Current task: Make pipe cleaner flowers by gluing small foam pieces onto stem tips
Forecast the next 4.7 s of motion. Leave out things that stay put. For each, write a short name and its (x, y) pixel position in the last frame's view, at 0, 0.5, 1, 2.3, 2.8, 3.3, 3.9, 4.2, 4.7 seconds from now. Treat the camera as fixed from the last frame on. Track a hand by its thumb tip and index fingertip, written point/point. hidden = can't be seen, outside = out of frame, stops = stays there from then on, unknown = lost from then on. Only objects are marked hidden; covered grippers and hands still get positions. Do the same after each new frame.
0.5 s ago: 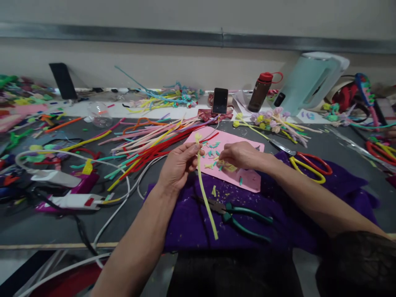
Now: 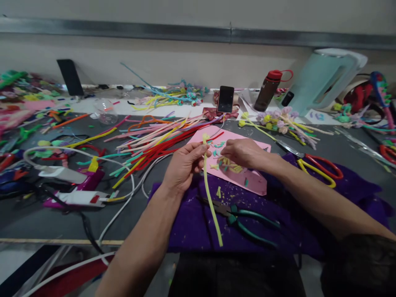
yellow pipe cleaner with flower tip: (207, 190) (207, 190) (208, 193) (212, 196) (211, 199) (213, 199) (224, 213) (230, 216) (226, 213)
left hand: (208, 148)/(209, 150) (208, 148)/(209, 151) (212, 150)/(212, 152) (216, 153)/(216, 156) (216, 154)/(216, 157) (217, 154)/(217, 157) (222, 158)/(224, 164) (228, 161)/(227, 168) (229, 162)/(228, 169)
right hand: (225, 156)/(223, 158) (233, 153)/(231, 153) unknown

